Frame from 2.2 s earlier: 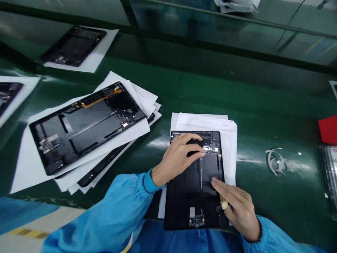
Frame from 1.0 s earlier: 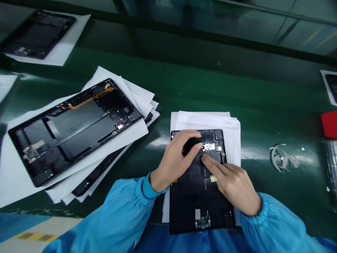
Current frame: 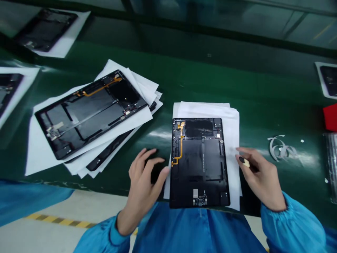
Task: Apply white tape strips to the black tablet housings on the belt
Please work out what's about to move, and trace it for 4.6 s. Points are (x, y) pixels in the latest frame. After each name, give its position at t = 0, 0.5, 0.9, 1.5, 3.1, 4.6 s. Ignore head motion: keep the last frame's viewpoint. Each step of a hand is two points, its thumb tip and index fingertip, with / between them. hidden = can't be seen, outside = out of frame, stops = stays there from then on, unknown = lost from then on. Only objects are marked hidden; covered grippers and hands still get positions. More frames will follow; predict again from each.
black tweezers with yellowish tape grip: (245, 162) (237, 181) (238, 174) (222, 183) (275, 144) (257, 145)
black tablet housing on white sheet: (199, 162) (197, 167) (204, 166) (210, 164) (198, 36) outside
left hand: (167, 172)/(166, 166) (175, 165)/(172, 169) (179, 157)/(176, 156) (186, 163)/(175, 159) (193, 49)/(191, 42) (221, 132)/(222, 135)
right hand: (238, 159)/(235, 153) (228, 176)/(230, 174) (230, 171)/(234, 168) (217, 181)/(222, 184) (264, 142)/(252, 146) (241, 138)/(240, 140)

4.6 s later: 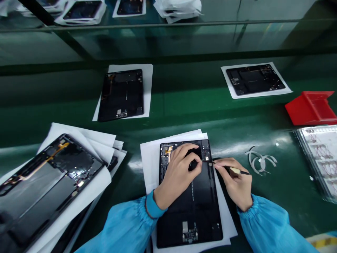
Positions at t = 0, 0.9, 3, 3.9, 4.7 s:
black tweezers with yellowish tape grip: (234, 170) (236, 167) outside outside (291, 184)
white tape backing strip: hidden hidden (191, 239) (200, 225) (272, 161)
left hand: (198, 161)/(199, 165) (199, 160)/(199, 164) outside (189, 248)/(204, 243) outside
right hand: (218, 166)/(216, 168) (219, 164)/(218, 165) outside outside/(205, 238) (290, 180)/(281, 161)

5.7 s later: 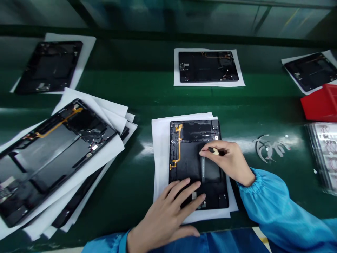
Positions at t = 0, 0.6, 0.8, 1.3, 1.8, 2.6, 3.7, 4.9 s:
black tweezers with yellowish tape grip: (215, 151) (209, 150) (208, 150) (207, 151) (206, 151) (205, 151) (233, 175) (210, 57)
black tablet housing on white sheet: (197, 164) (197, 164) (197, 164) (197, 164) (197, 164) (197, 164) (199, 169) (164, 56)
black tablet housing on white sheet: (209, 67) (209, 67) (209, 67) (209, 67) (209, 67) (209, 67) (161, 63) hidden
left hand: (198, 231)/(205, 196) (199, 217)/(206, 197) (199, 216)/(206, 197) (201, 218)/(205, 196) (200, 215)/(205, 197) (202, 228)/(204, 189) (136, 56)/(129, 50) unknown
right hand: (200, 153)/(202, 153) (203, 149)/(200, 150) (204, 149)/(199, 150) (207, 149)/(199, 150) (210, 150)/(199, 149) (209, 150)/(199, 140) (224, 171)/(229, 179) (202, 54)/(202, 65)

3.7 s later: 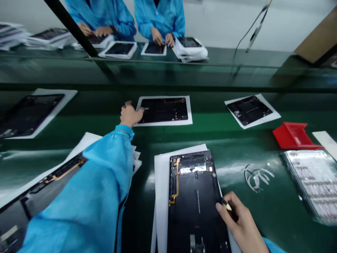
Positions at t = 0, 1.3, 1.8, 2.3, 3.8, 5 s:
black tweezers with yellowish tape grip: (227, 206) (199, 109) (241, 184) (227, 175) stops
black tablet housing on white sheet: (196, 202) (124, 110) stops
black tablet housing on white sheet: (164, 110) hidden hidden (193, 210) stops
right hand: (218, 203)/(225, 211) (193, 108)/(194, 113) (230, 180)/(222, 193) (213, 176)/(213, 178) stops

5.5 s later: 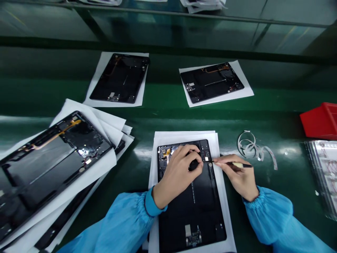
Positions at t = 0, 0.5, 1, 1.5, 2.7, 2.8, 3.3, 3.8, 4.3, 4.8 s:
black tweezers with yellowish tape grip: (237, 164) (251, 164) (203, 185) outside (284, 171) (296, 180) (207, 179) (202, 174) (199, 174) (197, 174)
white tape backing strip: hidden hidden hidden (196, 238) (268, 156) (272, 160) hidden hidden hidden hidden
left hand: (199, 161)/(200, 165) (199, 162)/(201, 152) (186, 252)/(196, 251) outside outside (172, 248)/outside (187, 218)/(185, 189) outside/(198, 226) outside/(199, 227) (198, 251)/(199, 228)
right hand: (218, 162)/(217, 164) (239, 159)/(228, 166) (195, 191)/(198, 196) outside (284, 167)/(276, 155) (282, 172)/(278, 158) (190, 185)/(193, 176) (194, 176)/(191, 175) (201, 173)/(190, 175) (203, 174)/(190, 174)

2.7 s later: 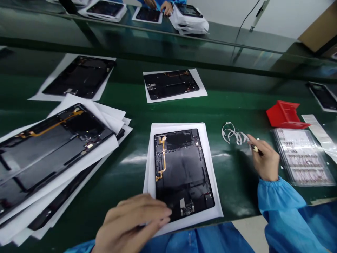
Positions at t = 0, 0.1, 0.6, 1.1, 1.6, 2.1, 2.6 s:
black tweezers with yellowish tape grip: (255, 148) (262, 151) (198, 154) (194, 154) (191, 155) stops
left hand: (168, 207)/(171, 208) (173, 188)/(176, 189) (182, 178)/(181, 160) (193, 247)/(191, 199) (192, 222)/(192, 201) (192, 221)/(192, 202) (192, 218)/(192, 202)
right hand: (255, 145)/(250, 137) (254, 148)/(250, 137) (184, 159)/(187, 154) (187, 156)/(184, 156) (193, 155)/(184, 156) stops

